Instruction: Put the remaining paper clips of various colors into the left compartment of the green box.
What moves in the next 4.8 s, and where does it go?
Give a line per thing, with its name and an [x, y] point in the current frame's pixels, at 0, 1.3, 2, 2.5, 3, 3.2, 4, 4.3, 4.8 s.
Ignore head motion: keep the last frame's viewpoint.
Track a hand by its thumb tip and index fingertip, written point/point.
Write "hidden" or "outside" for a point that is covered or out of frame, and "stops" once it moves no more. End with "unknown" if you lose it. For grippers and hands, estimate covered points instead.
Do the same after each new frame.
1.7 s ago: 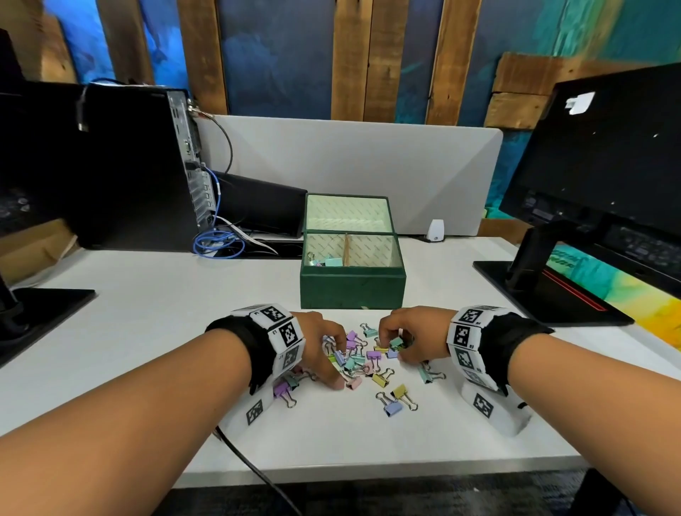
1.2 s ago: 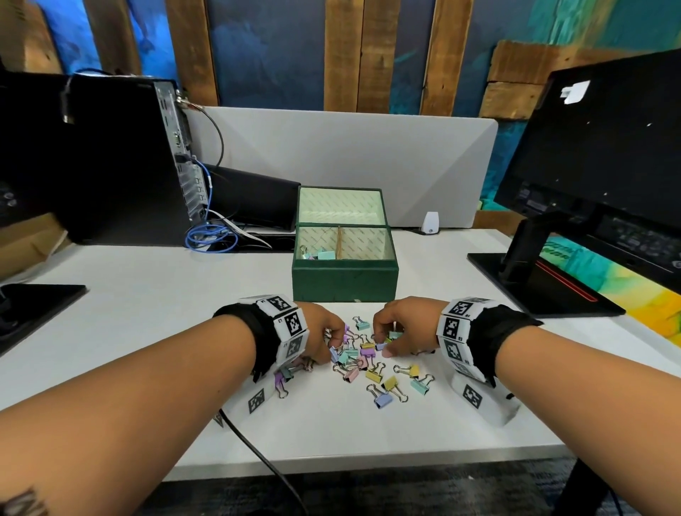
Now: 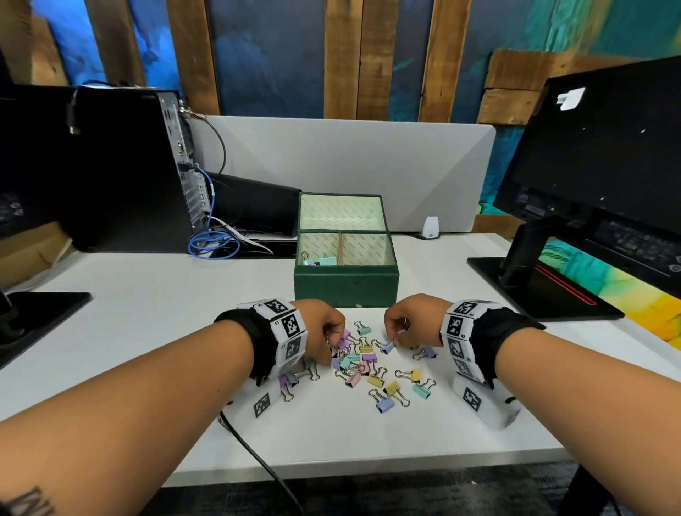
yellow binder clip: [415, 376] [415, 376] [415, 376] [415, 374] hidden hidden hidden [413, 360] [413, 360]
left hand: [327, 359]/[331, 344] [362, 248]/[363, 240] [282, 397]/[297, 367] [328, 387]/[352, 317] [343, 365]/[349, 346] [341, 361]/[345, 346] [332, 358]/[339, 350] [333, 353]/[339, 344] [344, 283]/[348, 276]
right hand: [399, 335]/[391, 339] [399, 264]/[393, 266] [393, 350]/[369, 345] [409, 400]/[388, 333] [395, 362]/[384, 346] [397, 362]/[387, 352] [408, 360]/[402, 358] [403, 352]/[400, 353] [385, 256]/[382, 255]

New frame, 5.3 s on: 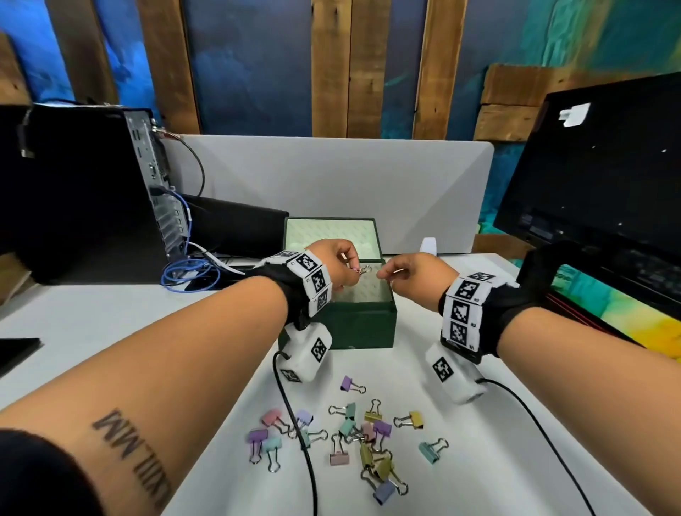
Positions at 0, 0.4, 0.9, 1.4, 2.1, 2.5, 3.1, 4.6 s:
yellow binder clip: [416, 420] [416, 420] [416, 420] [415, 412] [417, 404] [418, 403] hidden hidden
blue binder clip: [304, 417] [304, 417] [304, 417] [304, 417] [315, 427] [314, 423] [313, 410] hidden
left hand: [356, 280]/[359, 272] [318, 334]/[325, 322] [276, 475]/[299, 396] [285, 447]/[301, 421] [313, 459]/[324, 427] [313, 441]/[325, 426] [310, 424]/[323, 415] [339, 274]/[359, 265]
right hand: [396, 280]/[377, 279] [415, 353]/[403, 350] [429, 463]/[393, 409] [406, 438]/[398, 425] [417, 426]/[405, 420] [416, 422]/[405, 418] [419, 427]/[420, 427] [396, 332]/[389, 325]

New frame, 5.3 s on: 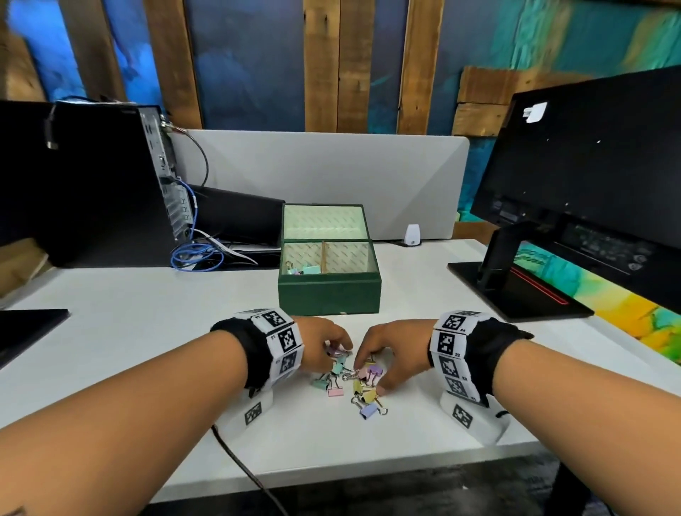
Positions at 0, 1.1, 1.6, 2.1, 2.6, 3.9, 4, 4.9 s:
yellow binder clip: [369, 396] [369, 396] [369, 396] [369, 396] [369, 396] [369, 396] [369, 396] [367, 379]
purple binder clip: [339, 339] [339, 339] [339, 339] [305, 367] hidden hidden hidden hidden
left hand: [331, 358]/[353, 342] [316, 380]/[323, 370] [277, 405]/[303, 352] [301, 392]/[331, 338] [305, 383]/[312, 372] [355, 257]/[352, 230] [339, 273]/[345, 245] [350, 411]/[343, 369]
right hand: [374, 390]/[351, 368] [380, 366]/[368, 366] [383, 356]/[375, 357] [385, 354]/[381, 357] [383, 346]/[376, 348] [387, 309]/[375, 309] [389, 315]/[376, 315] [357, 406]/[345, 381]

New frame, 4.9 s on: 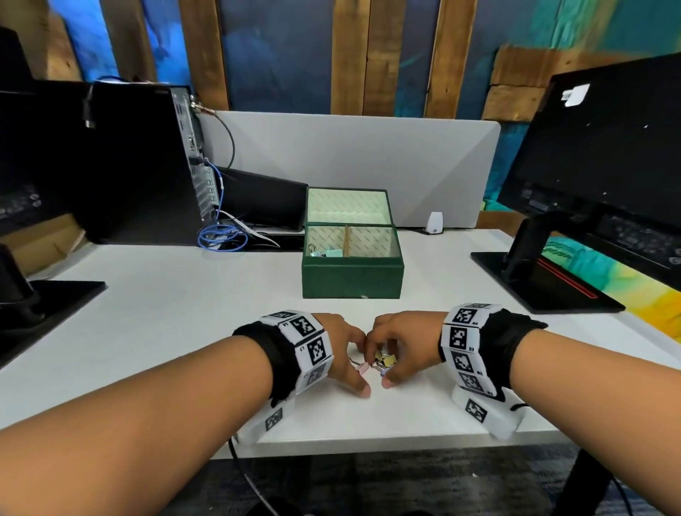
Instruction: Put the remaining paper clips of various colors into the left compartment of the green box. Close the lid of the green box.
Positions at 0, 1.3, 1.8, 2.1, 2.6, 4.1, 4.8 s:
green box with hinged lid: [352, 256] [352, 256] [352, 256] [352, 256] [352, 256] [348, 287] [349, 291]
yellow binder clip: [388, 361] [401, 333] [402, 332] [404, 333] [408, 334] hidden hidden
pink binder clip: [363, 368] [359, 368] [351, 368] [359, 270] hidden hidden hidden
mint green binder clip: hidden [341, 378] [344, 380] [355, 282] hidden hidden hidden
left hand: [372, 389]/[364, 350] [356, 371]/[371, 368] [347, 366]/[353, 366] [359, 272]/[361, 268] [377, 224]/[380, 220] [301, 275]/[298, 252] [303, 279]/[293, 265]
right hand: [379, 385]/[366, 362] [393, 347]/[385, 344] [397, 344]/[389, 341] [399, 341]/[391, 339] [404, 340]/[396, 337] [402, 222]/[413, 230] [395, 166]/[388, 186]

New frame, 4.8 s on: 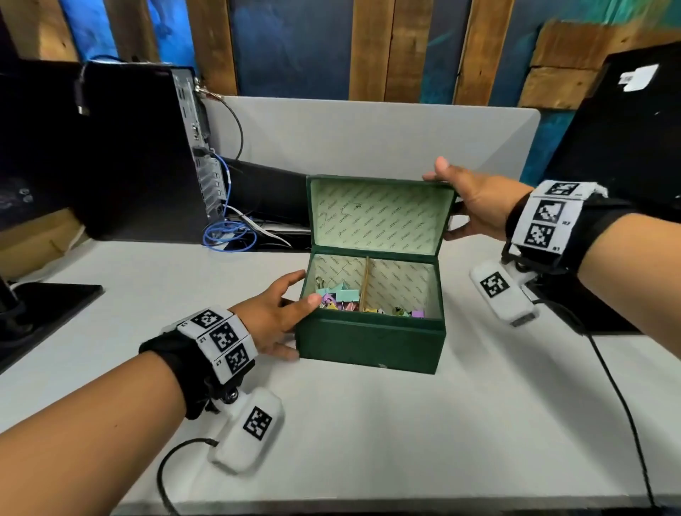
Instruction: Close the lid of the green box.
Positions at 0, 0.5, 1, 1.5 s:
green box with hinged lid: [372, 309] [370, 320] [369, 279] [368, 241]
left hand: [318, 294]/[307, 274] [306, 249]/[314, 289] [320, 251]/[320, 266] [317, 245]/[312, 249]
right hand: [430, 163]/[418, 185] [415, 305]/[420, 264] [411, 267]/[406, 242] [417, 218]/[408, 201]

